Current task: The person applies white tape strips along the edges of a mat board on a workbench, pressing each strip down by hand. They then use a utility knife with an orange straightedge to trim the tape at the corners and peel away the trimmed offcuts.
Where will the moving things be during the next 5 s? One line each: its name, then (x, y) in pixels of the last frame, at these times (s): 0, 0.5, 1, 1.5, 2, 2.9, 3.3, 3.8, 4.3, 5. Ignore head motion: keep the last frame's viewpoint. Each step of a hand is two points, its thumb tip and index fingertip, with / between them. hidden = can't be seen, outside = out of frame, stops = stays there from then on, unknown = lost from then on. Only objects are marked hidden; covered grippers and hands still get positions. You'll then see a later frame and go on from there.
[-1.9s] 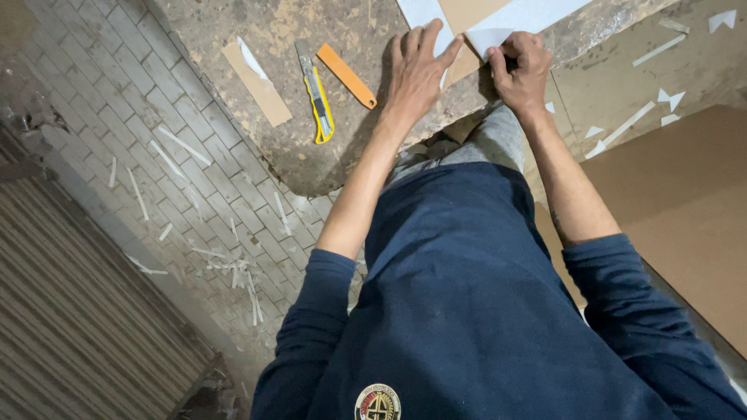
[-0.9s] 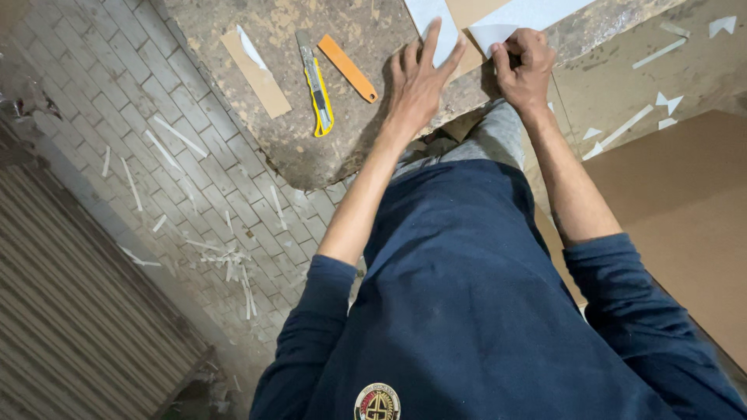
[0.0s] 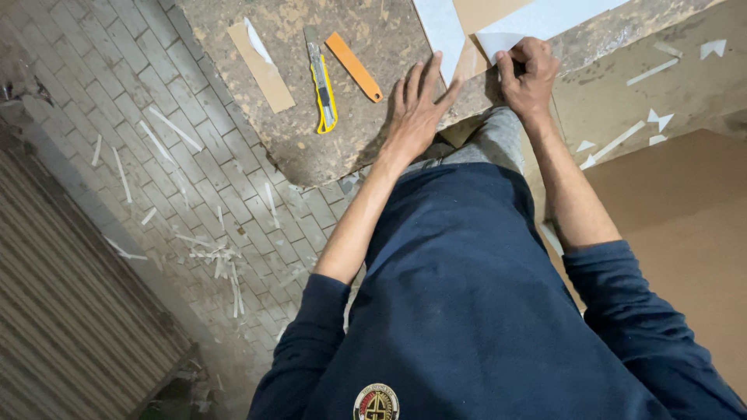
mat board with white taped border: (496, 16) outside outside outside outside outside outside (447, 11) stops
yellow utility knife: (321, 84) (321, 84) (321, 84) (321, 84) (321, 84) (321, 84) (321, 84) (321, 84) (321, 84) (325, 63)
orange straightedge: (353, 66) (334, 58) (419, 68) (421, 76) (390, 63) (371, 71) (326, 94) (391, 79) (445, 96) (466, 89)
left hand: (418, 112)/(465, 81) (371, 79)/(326, 45) (425, 83)/(404, 52) (435, 87)/(416, 63) (402, 73)/(377, 60) (372, 81)/(334, 74) (324, 97)/(288, 90) (391, 88)/(368, 61) (441, 105)/(410, 57) (347, 93)/(314, 63)
right hand: (497, 44)/(508, 44) (458, 101)/(455, 76) (508, 77)/(502, 56) (519, 73)/(508, 54) (535, 29)/(529, 3) outside (532, 13)/outside (511, 54)/(515, 73) (430, 144)/(450, 58) (446, 131)/(476, 49)

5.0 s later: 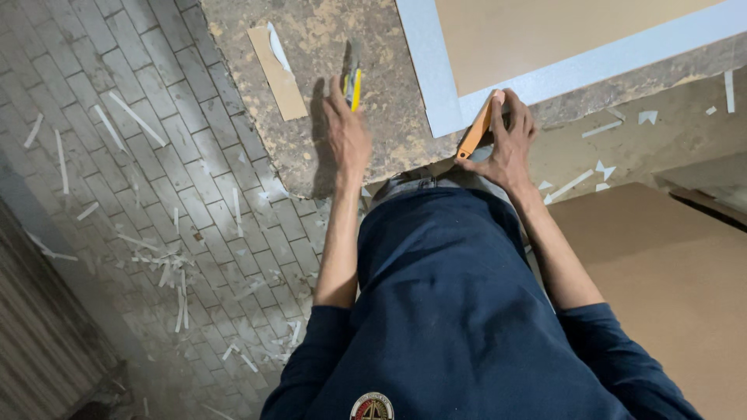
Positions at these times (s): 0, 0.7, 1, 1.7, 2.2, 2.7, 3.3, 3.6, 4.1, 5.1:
yellow utility knife: (353, 82) (425, 72) (425, 74) (426, 75) (425, 78) (426, 105) (452, 119) (426, 163) (381, 109) (351, 109)
orange straightedge: (479, 126) (455, 128) (453, 129) (451, 127) (452, 127) (453, 128) (464, 117) (458, 128) (459, 131) (319, 129)
left hand: (363, 113)/(336, 79) (450, 106)/(405, 53) (452, 105)/(404, 55) (450, 105)/(403, 58) (445, 118)/(406, 60) (428, 130)/(422, 93) (443, 146)/(448, 115) (428, 178)/(433, 147) (377, 140)/(369, 102) (334, 147)/(318, 126)
right hand: (455, 163)/(497, 92) (432, 165)/(464, 100) (431, 164)/(462, 101) (432, 164)/(465, 104) (431, 163)/(466, 103) (433, 164)/(467, 103) (448, 161)/(469, 107) (442, 167)/(470, 106) (437, 167)/(471, 111) (455, 151)/(450, 140)

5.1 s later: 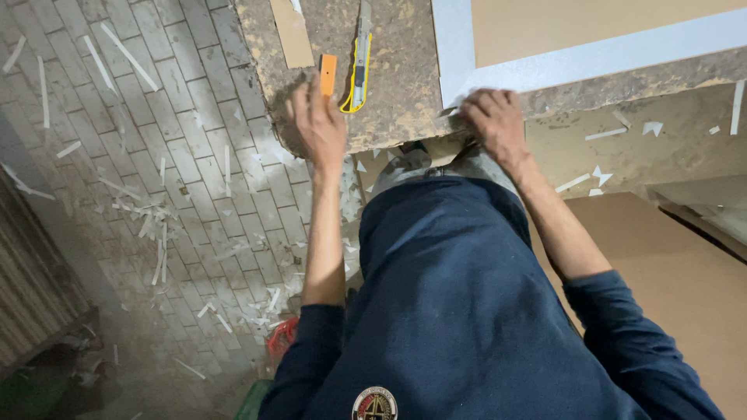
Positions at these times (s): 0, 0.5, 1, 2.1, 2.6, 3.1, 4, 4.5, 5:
mat board with white taped border: (578, 33) (578, 33) (578, 33) (568, 16) (562, 29) (564, 38) (557, 52) stops
left hand: (339, 101)/(325, 75) (445, 120)/(443, 85) (452, 91)/(447, 81) (297, 73)/(297, 26) (304, 44)/outside (399, 109)/(423, 76) (441, 107)/(463, 76) (439, 103)/(463, 75) (429, 117)/(453, 88)
right hand: (461, 124)/(458, 111) (477, 118)/(479, 92) (467, 94)/(466, 65) (471, 59)/(476, 56) (469, 62)/(468, 58) stops

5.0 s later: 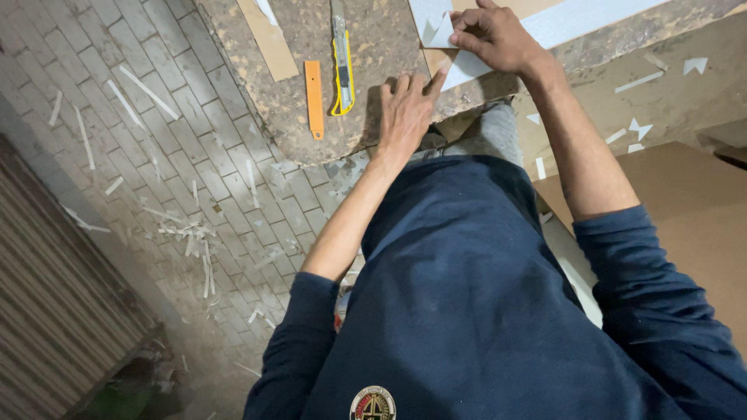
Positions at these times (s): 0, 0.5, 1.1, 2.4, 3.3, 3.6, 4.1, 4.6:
mat board with white taped border: (539, 14) (536, 13) (537, 15) (513, 13) (513, 13) (513, 13) (513, 13) outside
orange straightedge: (314, 99) (314, 99) (314, 99) (403, 60) (432, 97) (444, 81) (451, 95) (393, 78)
left hand: (422, 104)/(441, 68) (411, 89)/(430, 54) (421, 86)/(434, 50) (393, 77)/(390, 64) (412, 103)/(422, 85) (421, 100)/(429, 83) (433, 114)/(442, 98) (390, 100)/(388, 82)
right hand: (448, 38)/(453, 31) (445, 36)/(450, 30) (446, 36)/(452, 29) (483, 73)/(486, 61) (476, 77)/(478, 65) (473, 77)/(476, 62) (486, 82)/(481, 57) outside

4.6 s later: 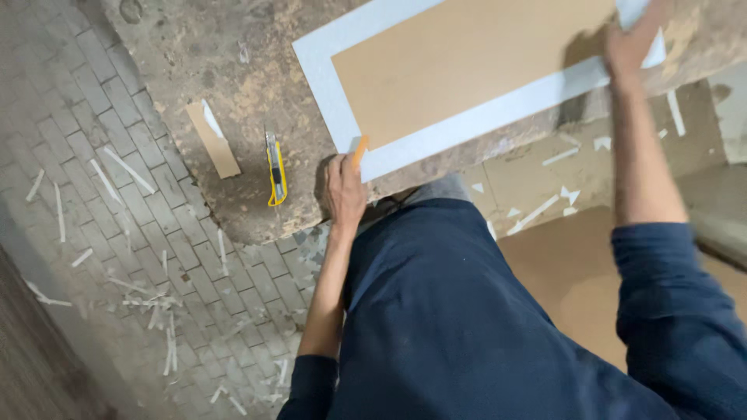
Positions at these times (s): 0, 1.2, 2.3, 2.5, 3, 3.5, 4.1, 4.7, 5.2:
mat board with white taped border: (479, 56) outside (386, 131) stops
yellow utility knife: (274, 166) (274, 166) (274, 166) (274, 166) (277, 154) (332, 146) (340, 150) (346, 147) (347, 152)
orange straightedge: (360, 152) (307, 145) (375, 155) (369, 158) (391, 171) (380, 173) (372, 169) stops
left hand: (359, 169)/(356, 154) (322, 151)/(310, 142) (404, 147)/(401, 135) (397, 154)/(397, 142) (324, 172)/(289, 155) (349, 162)/(335, 142) (360, 166)/(344, 145) stops
right hand: (605, 1)/outside (684, 26)/outside (400, 186)/(382, 120) (397, 189)/(376, 128) (398, 192)/(421, 124) (385, 201)/(408, 134) (388, 197)/(408, 136) stops

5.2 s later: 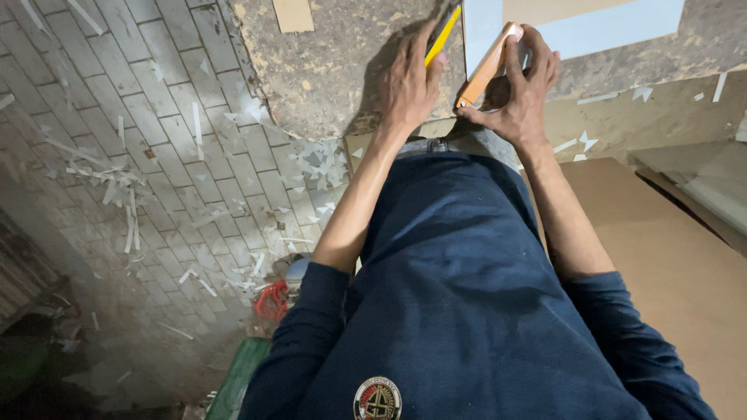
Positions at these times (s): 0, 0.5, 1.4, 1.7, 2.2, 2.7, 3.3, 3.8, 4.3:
yellow utility knife: (442, 35) (477, 65) (445, 104) (376, 26) (353, 36) stops
orange straightedge: (487, 68) (495, 61) (487, 68) (415, 71) (399, 52) stops
left hand: (440, 53)/(431, 17) (467, 100)/(475, 61) (427, 126)/(436, 88) (368, 66)/(361, 8) (438, 65)/(425, 47) (432, 59)/(420, 45) (494, 28)/outside (325, 154)/(338, 133) outside
right hand: (458, 114)/(511, 37) (469, 115)/(506, 43) (453, 120)/(506, 33) (417, 113)/(422, 42) (487, 79)/(498, 52) (491, 51)/(496, 46) (494, 58)/(513, 33) (515, 46)/(528, 40) (517, 38)/(529, 39)

